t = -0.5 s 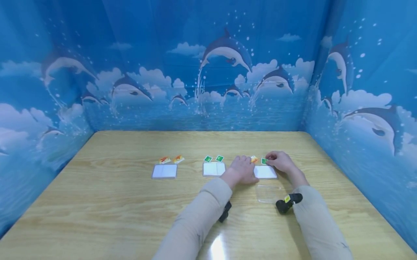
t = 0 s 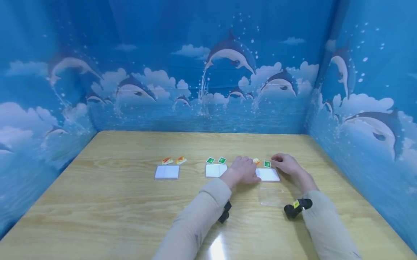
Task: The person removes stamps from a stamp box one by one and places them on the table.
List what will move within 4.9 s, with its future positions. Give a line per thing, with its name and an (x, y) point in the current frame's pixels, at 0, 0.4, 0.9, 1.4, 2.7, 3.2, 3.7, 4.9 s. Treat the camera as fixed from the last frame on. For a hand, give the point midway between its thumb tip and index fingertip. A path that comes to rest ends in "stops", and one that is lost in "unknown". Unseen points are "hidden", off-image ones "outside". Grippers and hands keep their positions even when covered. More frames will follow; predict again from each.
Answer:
clear plastic stamp box lid: (273, 196) (273, 196) (273, 196) (273, 196) (273, 196) (272, 190) (271, 182) (267, 173)
left hand: (257, 174) (259, 174) (257, 166) (257, 177) (265, 198) (263, 193) (262, 184) (258, 176)
right hand: (271, 160) (273, 161) (274, 163) (276, 174) (278, 198) (278, 190) (274, 182) (269, 172)

